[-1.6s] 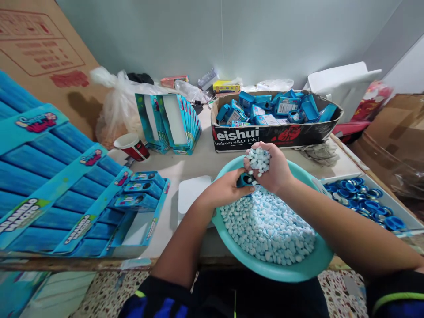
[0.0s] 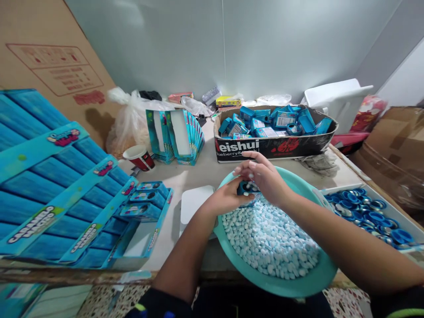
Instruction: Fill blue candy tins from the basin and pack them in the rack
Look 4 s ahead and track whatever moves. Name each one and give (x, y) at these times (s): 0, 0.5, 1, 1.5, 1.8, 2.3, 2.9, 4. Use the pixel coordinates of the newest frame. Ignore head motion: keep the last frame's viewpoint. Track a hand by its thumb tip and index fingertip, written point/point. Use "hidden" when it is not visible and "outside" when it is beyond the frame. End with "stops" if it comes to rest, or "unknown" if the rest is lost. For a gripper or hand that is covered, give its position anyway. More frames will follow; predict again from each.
blue candy tin: (248, 191) (248, 191) (242, 184) (245, 189) (245, 189) (244, 184) (241, 184) (235, 179)
left hand: (256, 196)/(254, 180) (253, 196)/(250, 182) (250, 185)/(246, 173) (257, 197)/(251, 181) (255, 195)/(252, 181) (250, 186)/(243, 173) (248, 186)/(247, 171) (235, 170)/(231, 162)
right hand: (247, 163)/(243, 156) (246, 160)/(239, 165) (249, 171)/(246, 175) (245, 185)/(245, 188) (243, 186)/(243, 189) (252, 176)/(246, 180) (246, 180)/(236, 185) (235, 199)/(245, 197)

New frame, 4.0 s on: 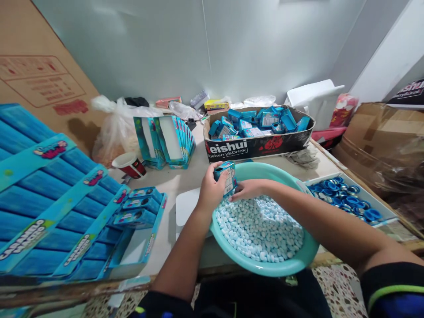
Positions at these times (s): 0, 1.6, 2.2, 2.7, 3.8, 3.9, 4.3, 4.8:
blue candy tin: (227, 178) (236, 176) (243, 192) hidden (242, 187) (241, 185) (236, 177) (234, 180)
handful of pale blue candies: hidden (240, 193) (243, 171) (240, 175) (243, 176) hidden hidden hidden
left hand: (226, 170)/(222, 163) (240, 182)/(235, 167) (250, 193)/(248, 181) unknown
right hand: (228, 198)/(237, 195) (241, 210)/(234, 202) (238, 159)/(243, 161) (233, 159)/(240, 167) (233, 156)/(241, 168) (232, 154)/(237, 168) (236, 158)/(227, 161) (239, 172)/(237, 180)

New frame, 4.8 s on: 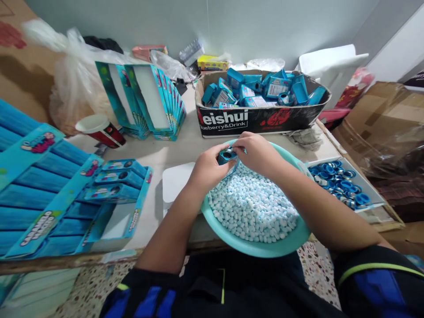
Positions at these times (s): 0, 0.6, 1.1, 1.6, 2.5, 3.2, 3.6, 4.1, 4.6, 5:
blue candy tin: (227, 157) (224, 161) (223, 162) (205, 165) (172, 170) (170, 172) (170, 172) (178, 165) (214, 145) (214, 149)
right hand: (234, 149)/(231, 157) (229, 157)/(225, 161) (223, 156)/(221, 160) (218, 153)/(220, 160) (216, 194)/(216, 177) (216, 204)/(216, 195) (219, 194)/(222, 189) (219, 172)/(223, 172) (236, 137)/(222, 147) (232, 141)/(225, 151)

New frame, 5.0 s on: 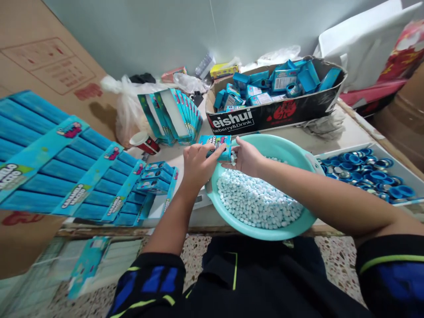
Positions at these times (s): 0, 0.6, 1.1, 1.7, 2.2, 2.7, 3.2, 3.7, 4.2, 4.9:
blue candy tin: (216, 148) (193, 166) (191, 167) (191, 167) (176, 177) (151, 200) (152, 204) (148, 204) (148, 204) (145, 198)
left hand: (215, 154)/(224, 146) (196, 172)/(189, 165) (143, 167)/(161, 159) (145, 167)/(161, 161) (185, 181)/(175, 184) (163, 195)/(145, 196) (169, 200)/(145, 197) (165, 198)/(142, 195) (169, 203)/(165, 206) (170, 208)/(169, 206)
right hand: (235, 139)/(228, 149) (231, 183)/(231, 174) (237, 180)/(238, 183) (235, 170)/(236, 173) (237, 169)/(238, 169) (232, 178)/(234, 176) (233, 180)/(234, 177) (231, 181)/(233, 178) stops

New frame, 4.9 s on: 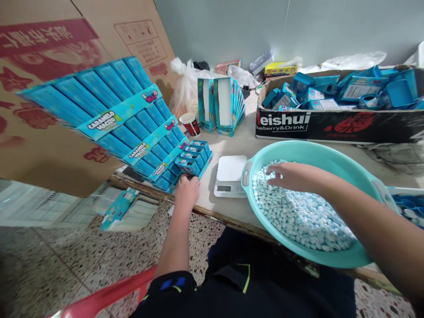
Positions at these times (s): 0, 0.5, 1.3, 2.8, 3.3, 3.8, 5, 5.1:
blue candy tin: hidden hidden hidden (291, 92) (291, 92) (288, 84) (268, 139) (269, 140)
left hand: (198, 184)/(197, 182) (199, 182)/(194, 182) (203, 177)/(200, 176) (289, 98)/(282, 98) (292, 95)/(286, 92) (296, 97)/(280, 87) (267, 134)/(262, 128) (267, 133)/(262, 130)
right hand: (268, 181)/(267, 178) (268, 181)/(267, 178) (267, 182)/(265, 178) (264, 206)/(257, 183) (269, 208)/(258, 184) (275, 206)/(262, 185) (272, 165)/(270, 141) (271, 163)/(270, 136)

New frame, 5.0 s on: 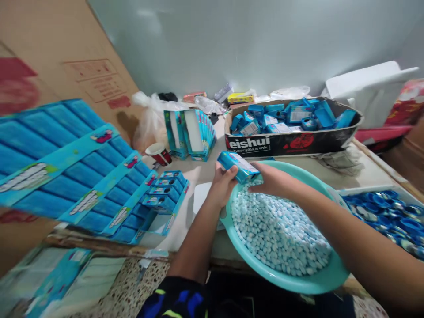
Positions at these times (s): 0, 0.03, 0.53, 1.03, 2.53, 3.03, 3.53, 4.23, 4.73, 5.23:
blue candy tin: (240, 168) (240, 169) (250, 168) (232, 167) (256, 178) (263, 186) (261, 188) (263, 185) (261, 181) (260, 180)
handful of pale blue candies: hidden hidden hidden hidden (270, 200) (286, 170) (273, 175) (273, 174) (275, 174) hidden
left hand: (237, 165)/(233, 157) (237, 165)/(234, 158) (249, 178)/(230, 153) (241, 170)/(233, 161) (262, 181)/(258, 162) (266, 193)/(270, 180) (266, 195)/(272, 185) (268, 194)/(273, 181) (267, 190)/(264, 176) (263, 187)/(259, 181)
right hand: (249, 191)/(243, 167) (247, 189)/(242, 162) (247, 173)/(248, 164) (246, 182)/(255, 184) (266, 213)/(265, 206) (277, 161)/(283, 159) (270, 161)/(277, 161) (273, 160)/(277, 164) (279, 154)/(279, 164) (272, 158)/(269, 162)

